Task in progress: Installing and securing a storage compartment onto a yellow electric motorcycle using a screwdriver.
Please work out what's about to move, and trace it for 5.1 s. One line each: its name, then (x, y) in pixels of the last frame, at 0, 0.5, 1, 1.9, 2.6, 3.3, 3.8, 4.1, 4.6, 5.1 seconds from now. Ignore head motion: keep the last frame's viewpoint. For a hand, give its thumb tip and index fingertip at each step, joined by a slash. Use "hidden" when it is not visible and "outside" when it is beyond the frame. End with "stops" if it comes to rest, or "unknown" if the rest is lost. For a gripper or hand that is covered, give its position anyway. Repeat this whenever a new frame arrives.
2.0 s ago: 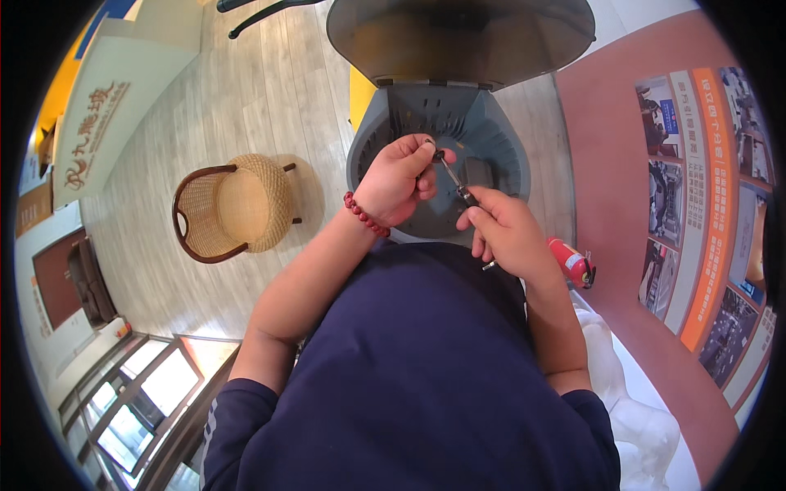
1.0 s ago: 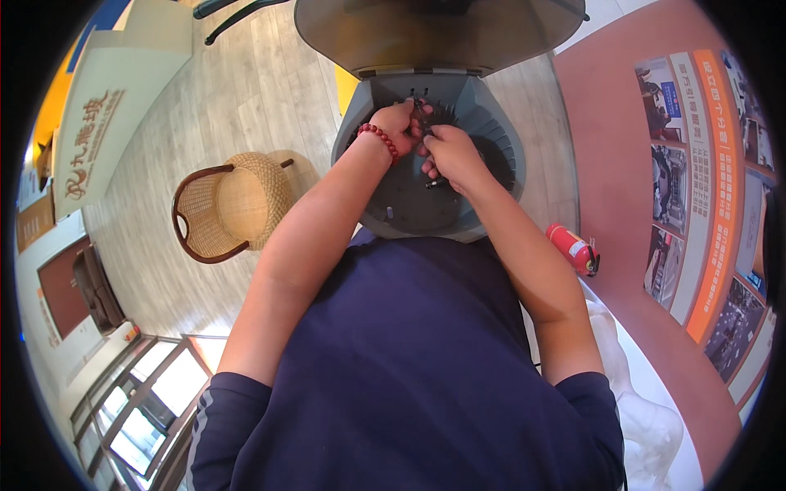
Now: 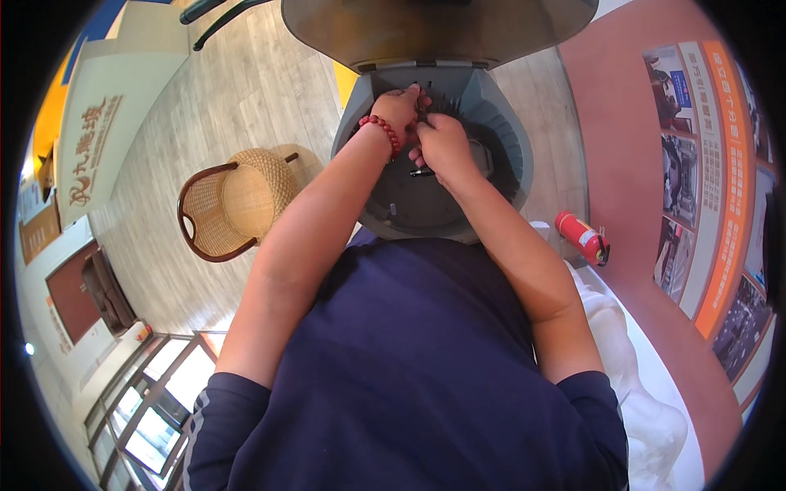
black-handled screwdriver: (422, 123) (432, 131) (439, 133) (444, 132) (446, 133) (445, 138) (445, 137) (448, 133) (441, 133) (447, 137)
left hand: (413, 85)/(424, 95) (416, 101)/(423, 111) (424, 97)/(432, 105) (430, 94)/(438, 103) (426, 100)/(435, 105) (420, 88)/(433, 100) (419, 88)/(431, 99) (424, 91)/(439, 99) (426, 93)/(433, 100) (428, 97)/(435, 104)
right hand: (419, 126)/(411, 129) (432, 116)/(423, 117) (426, 149)/(441, 118) (447, 126)/(435, 141) (439, 136)/(433, 152) (437, 142)/(437, 158) (438, 140)/(439, 154) (458, 129)/(446, 143) (434, 153)/(451, 146) (451, 140)/(454, 142)

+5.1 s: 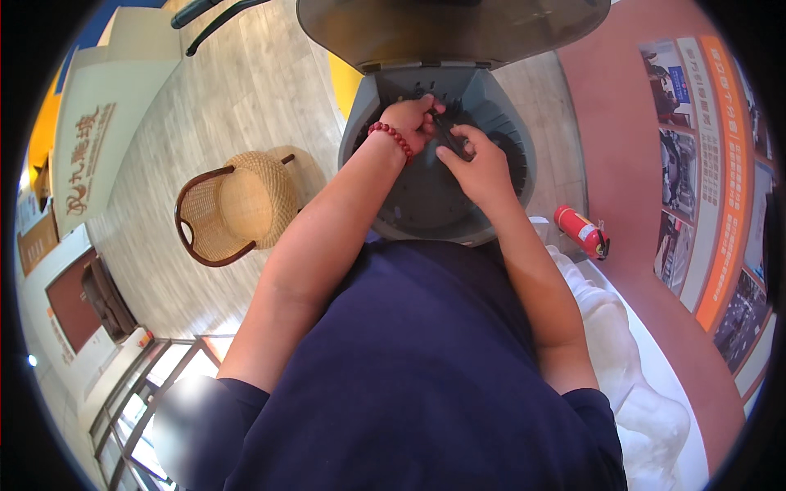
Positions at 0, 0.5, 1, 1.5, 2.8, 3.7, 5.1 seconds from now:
gray storage compartment with tinted lid: (437, 151) (437, 151) (437, 151) (437, 151) (433, 156) (436, 168) (478, 178)
black-handled screwdriver: (447, 136) (445, 133) (449, 141) (571, 135) (532, 127) (539, 146) (561, 140)
small black screw: (420, 87) (420, 87) hidden hidden hidden (332, 158) hidden
left hand: (426, 95)/(433, 102) (426, 86)/(434, 96) (418, 94)/(427, 103) (387, 112)/(396, 126) (331, 128)/(330, 145) (351, 154)/(343, 169) (419, 192)/(402, 203)
right hand: (452, 139)/(454, 141) (448, 134)/(438, 145) (449, 155)/(448, 168) (546, 151)/(547, 152) (511, 159)/(517, 148) (515, 177)/(523, 165) (547, 176)/(549, 152)

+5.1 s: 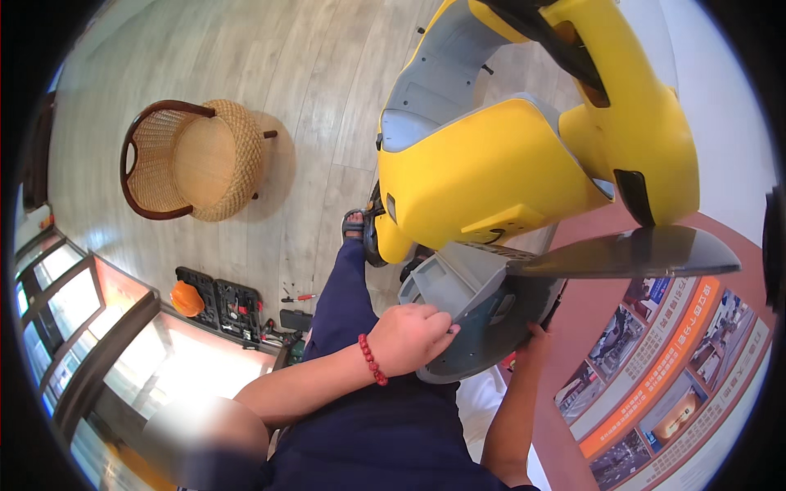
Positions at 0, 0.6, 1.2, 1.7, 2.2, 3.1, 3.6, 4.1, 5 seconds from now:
gray storage compartment with tinted lid: (485, 313) (485, 307) (481, 305) (466, 300) (468, 305) (485, 317) (487, 314) (478, 295) (474, 287)
black-handled screwdriver: (556, 302) (558, 314) (550, 311) (537, 304) (540, 305) (570, 302) (574, 297) (569, 294) (559, 292)
small black screw: hidden hidden (426, 300) (392, 274) (403, 269) (419, 241) (419, 239) (394, 223) (446, 252)
left hand: (455, 330)/(434, 333) (461, 324)/(439, 326) (435, 308)/(413, 307) (409, 278)/(382, 285) (421, 274)/(399, 284) (426, 239)/(411, 263) (427, 238)/(410, 261) (406, 225)/(385, 247) (456, 258)/(423, 271)
right hand: (529, 324)/(540, 304) (530, 329)/(544, 306) (526, 324)/(538, 309) (512, 322)/(521, 312) (517, 325)/(525, 313) (549, 325)/(554, 308) (557, 319)/(559, 303) (542, 314)/(547, 304) (534, 310)/(536, 305)

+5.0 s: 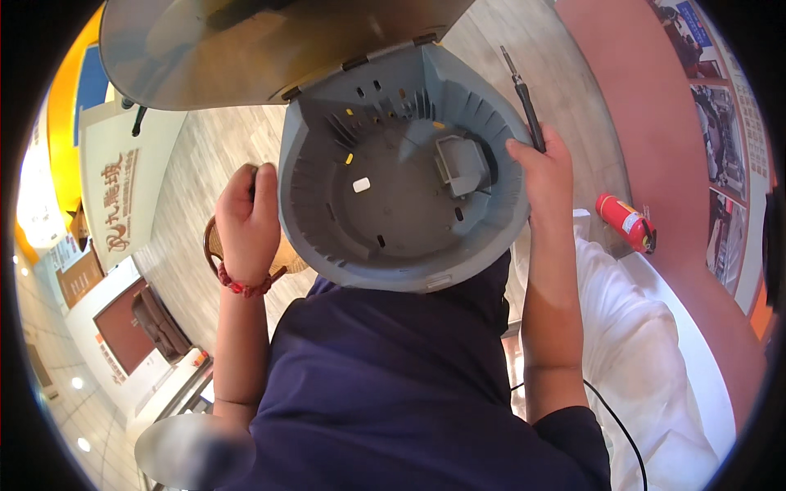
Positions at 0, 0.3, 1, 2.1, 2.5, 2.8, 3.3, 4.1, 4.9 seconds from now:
black-handled screwdriver: (524, 99) (523, 103) (523, 102) (429, 169) (436, 170) (430, 163) (416, 155) (399, 146) (393, 138)
small black screw: (254, 172) (403, 158) (391, 151) (380, 125) (384, 125) (380, 123) (384, 107) (372, 100) (366, 95)
left hand: (265, 168)/(265, 193) (401, 163)/(409, 182) (390, 145)/(392, 151) (372, 117)/(377, 129) (375, 118)/(378, 128) (373, 117)/(376, 124) (377, 105)/(391, 110) (369, 105)/(379, 103) (363, 102)/(374, 100)
right hand: (511, 142)/(517, 136) (511, 141)/(516, 136) (518, 136)/(518, 135) (442, 199)/(453, 200) (447, 193)/(463, 208) (448, 188)/(466, 194) (421, 180)/(442, 183) (411, 175)/(425, 175) (405, 162)/(420, 162)

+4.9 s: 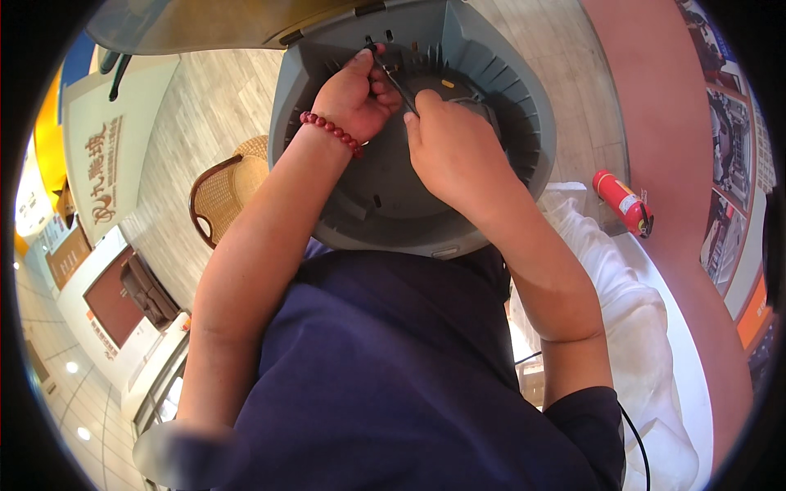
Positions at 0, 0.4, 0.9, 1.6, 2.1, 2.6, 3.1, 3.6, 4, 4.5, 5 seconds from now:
black-handled screwdriver: (403, 93) (417, 85) (411, 90) (408, 106) (412, 91) (406, 87) (404, 99) (406, 93) (408, 102) (408, 86) (406, 83)
left hand: (368, 53)/(381, 52) (372, 50)/(383, 50) (378, 52)/(390, 56) (382, 53)/(394, 63) (377, 52)/(390, 58) (368, 49)/(383, 55) (382, 57)/(395, 61) (383, 51)/(394, 59) stops
right hand: (415, 119)/(430, 121) (428, 105)/(443, 112) (416, 104)/(405, 120) (419, 100)/(400, 111) (421, 105)/(423, 118) (413, 111)/(427, 118) (419, 103)/(402, 117) (402, 117)/(411, 114) (416, 97)/(403, 102) (420, 96)/(407, 107) (414, 88)/(400, 109)

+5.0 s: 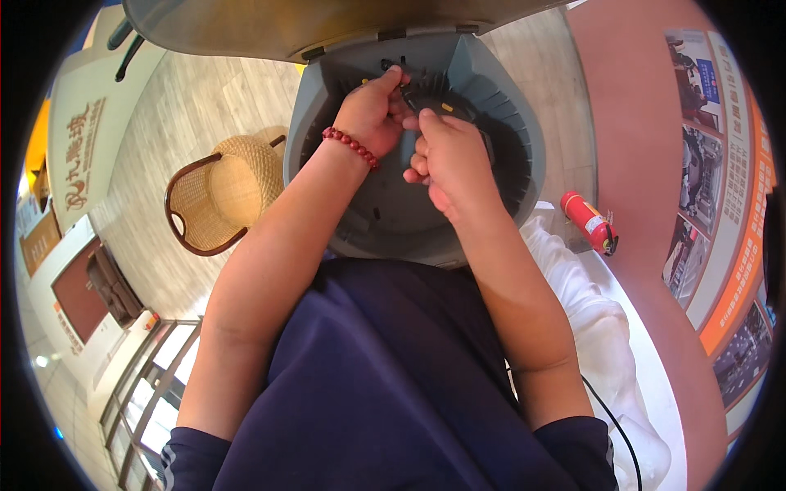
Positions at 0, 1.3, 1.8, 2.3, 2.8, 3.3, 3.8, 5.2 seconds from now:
black-handled screwdriver: (414, 108) (411, 113) (423, 109) (418, 110) (417, 117) (417, 130) (414, 125) (414, 114)
right hand: (422, 114)/(405, 131) (420, 129)/(416, 125) (441, 113)/(425, 126) (428, 123)/(421, 143) (421, 133)/(415, 146) (421, 126)/(413, 139) (424, 127)/(411, 140) (418, 117)/(406, 131)

